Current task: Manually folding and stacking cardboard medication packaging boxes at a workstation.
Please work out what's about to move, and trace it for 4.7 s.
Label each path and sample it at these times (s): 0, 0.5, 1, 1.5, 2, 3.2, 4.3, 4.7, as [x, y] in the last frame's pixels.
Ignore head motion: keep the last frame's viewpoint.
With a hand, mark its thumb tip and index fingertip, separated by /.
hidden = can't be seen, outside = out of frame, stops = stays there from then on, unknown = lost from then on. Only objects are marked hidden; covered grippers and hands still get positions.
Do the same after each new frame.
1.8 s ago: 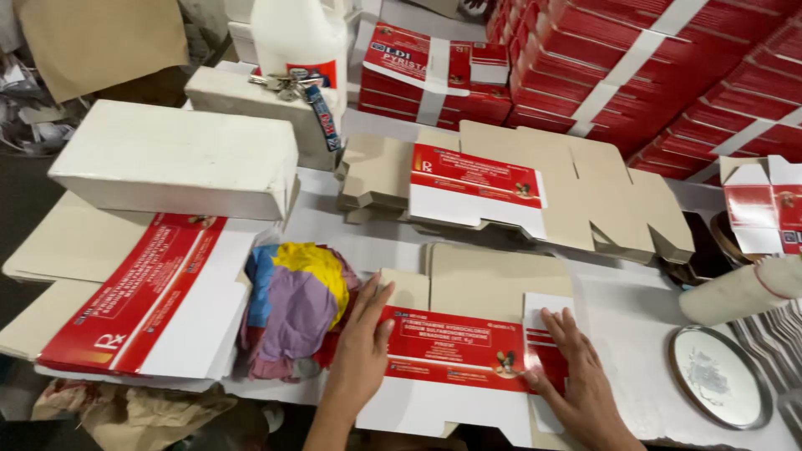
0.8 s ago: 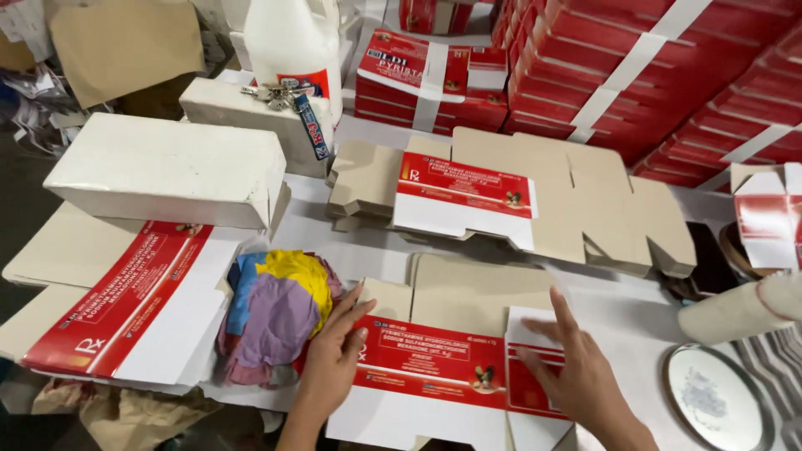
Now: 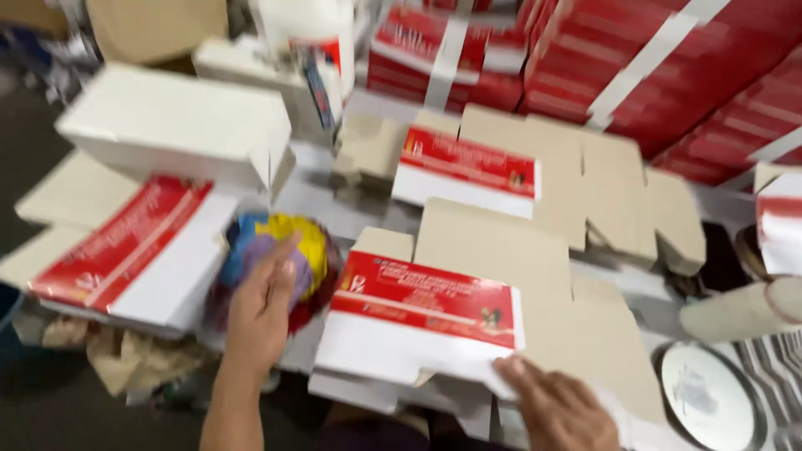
red and white flat medicine carton: [482, 301] [466, 350] [463, 345] [453, 355] [449, 357] [470, 349] [476, 349] [477, 347]
left hand: [288, 269]/[297, 249] [394, 324]/[391, 306] [399, 328]/[393, 304] [477, 342]/[475, 316] [478, 348]/[466, 325] [483, 342]/[475, 325] stops
right hand: [516, 395]/[510, 359] [472, 419]/[514, 326] [465, 419]/[513, 321] [497, 424]/[547, 337] [660, 420]/[704, 381] [480, 392]/[501, 337] outside/[501, 399] outside/[503, 396]

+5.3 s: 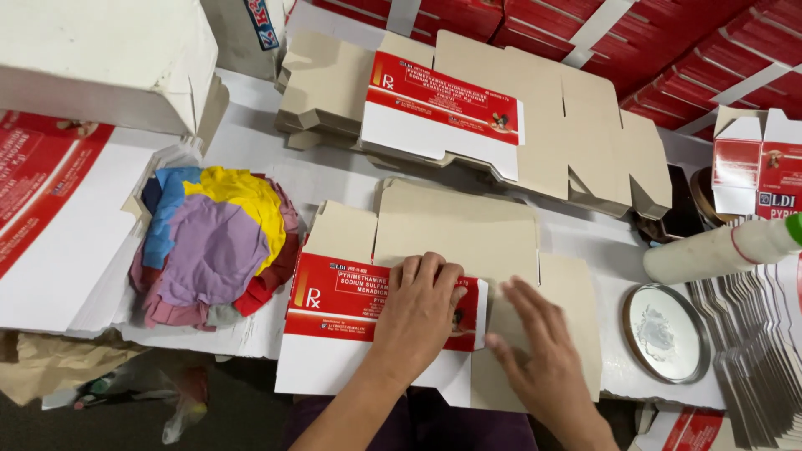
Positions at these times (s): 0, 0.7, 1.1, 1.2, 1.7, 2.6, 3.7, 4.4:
red and white flat medicine carton: [449, 293] [439, 295] [430, 293] [427, 297] [428, 293] [427, 289] [430, 293] [435, 292]
left hand: [463, 291]/[454, 274] [450, 295]/[448, 282] [445, 298]/[442, 289] [445, 299]/[444, 289] [387, 289]/[379, 270] [373, 278]/[363, 267] [379, 281]/[366, 268] [407, 300]/[372, 263]
right hand: [485, 340]/[506, 285] [607, 325]/[642, 283] [471, 325]/[490, 288] [471, 325]/[487, 282] [471, 322]/[490, 271] [470, 318]/[491, 273] [482, 317]/[494, 273] [448, 379]/[500, 269]

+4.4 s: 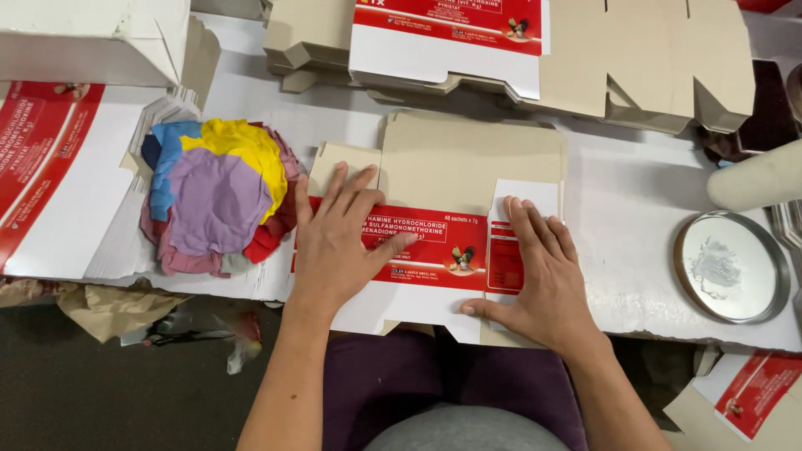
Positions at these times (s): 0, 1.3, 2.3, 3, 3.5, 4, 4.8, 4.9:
multicolored cloth bundle: [221, 195] [221, 195] [409, 256] [439, 268] [424, 277] [364, 245] [229, 173] [229, 173]
left hand: [415, 239]/[379, 203] [418, 253]/[384, 210] [468, 273]/[481, 227] [487, 294]/[488, 254] [472, 295]/[465, 283] unknown
right hand: [460, 319]/[517, 203] [459, 336]/[517, 208] [510, 272]/[527, 216] [514, 280]/[537, 212] [510, 267]/[539, 209] [512, 261]/[527, 209] [467, 288]/[525, 210] [477, 281]/[530, 209]

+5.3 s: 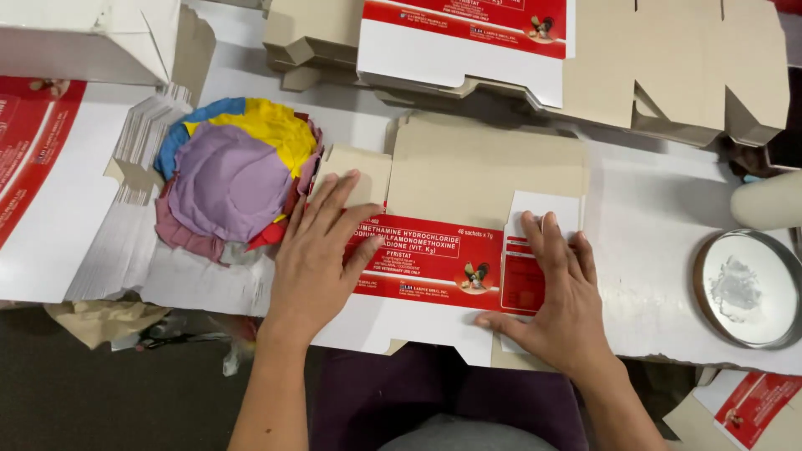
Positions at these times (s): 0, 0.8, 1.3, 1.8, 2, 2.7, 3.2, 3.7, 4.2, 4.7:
red and white flat medicine carton: [536, 25] [526, 25] [465, 256] [467, 247] [467, 243] [472, 242] [435, 258] [443, 255] [452, 252] [468, 251]
left hand: [380, 239]/[373, 208] [363, 231]/[339, 168] [335, 223]/[336, 182] [388, 241]/[374, 212] [398, 252]/[385, 221] [406, 253]/[380, 210] [466, 252]/[462, 219] [478, 250]/[458, 224] [484, 248]/[472, 223] [483, 249]/[475, 226]
right hand: [477, 320]/[550, 217] [529, 124]/[546, 27] [476, 371]/[484, 299] [467, 328]/[527, 215] [469, 335]/[531, 215] [471, 338]/[539, 214] [500, 333]/[569, 235] [690, 307]/[750, 251] [687, 321]/[721, 264] [482, 303]/[506, 240]

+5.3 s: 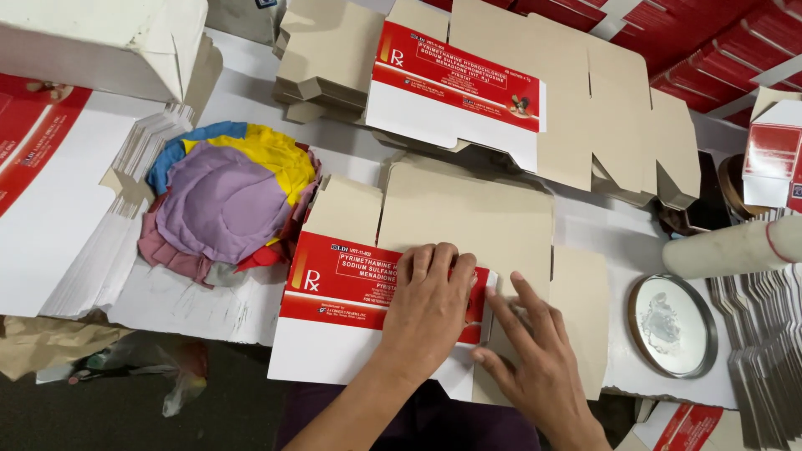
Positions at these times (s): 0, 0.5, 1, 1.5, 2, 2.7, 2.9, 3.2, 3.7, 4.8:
red and white flat medicine carton: [457, 282] [462, 285] [461, 286] [460, 286] [459, 286] [460, 289] [459, 288] [451, 283] [434, 276] [436, 277]
right hand: [468, 354]/[491, 292] [463, 405]/[488, 338] [461, 398]/[489, 327] [486, 379]/[508, 317] [476, 335]/[501, 285] [522, 322]/[545, 281] [583, 328]/[603, 305] [606, 334]/[649, 302] [492, 307]/[508, 266] [487, 307]/[509, 262]

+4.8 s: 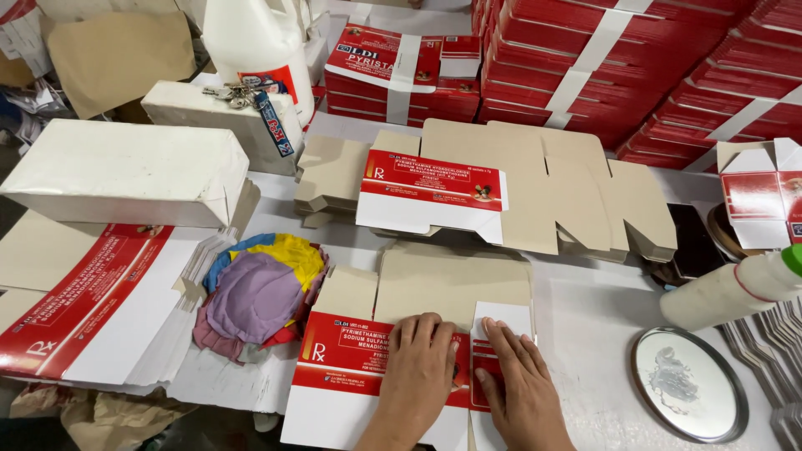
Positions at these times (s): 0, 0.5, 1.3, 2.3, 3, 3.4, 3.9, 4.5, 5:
left hand: [455, 346]/[450, 329] [453, 351]/[452, 333] [458, 352]/[457, 328] [483, 393]/[463, 327] [464, 372]/[445, 321] [387, 346]/[360, 299] [443, 369]/[426, 317] [471, 406]/[461, 352] [475, 397]/[466, 332]
right hand: [483, 368]/[495, 323] [486, 374]/[495, 327] [450, 430]/[494, 319] [485, 372]/[494, 315] [477, 371]/[492, 318] [451, 425]/[496, 313] [492, 364]/[495, 313] [489, 365]/[491, 321] [505, 247]/[493, 197]

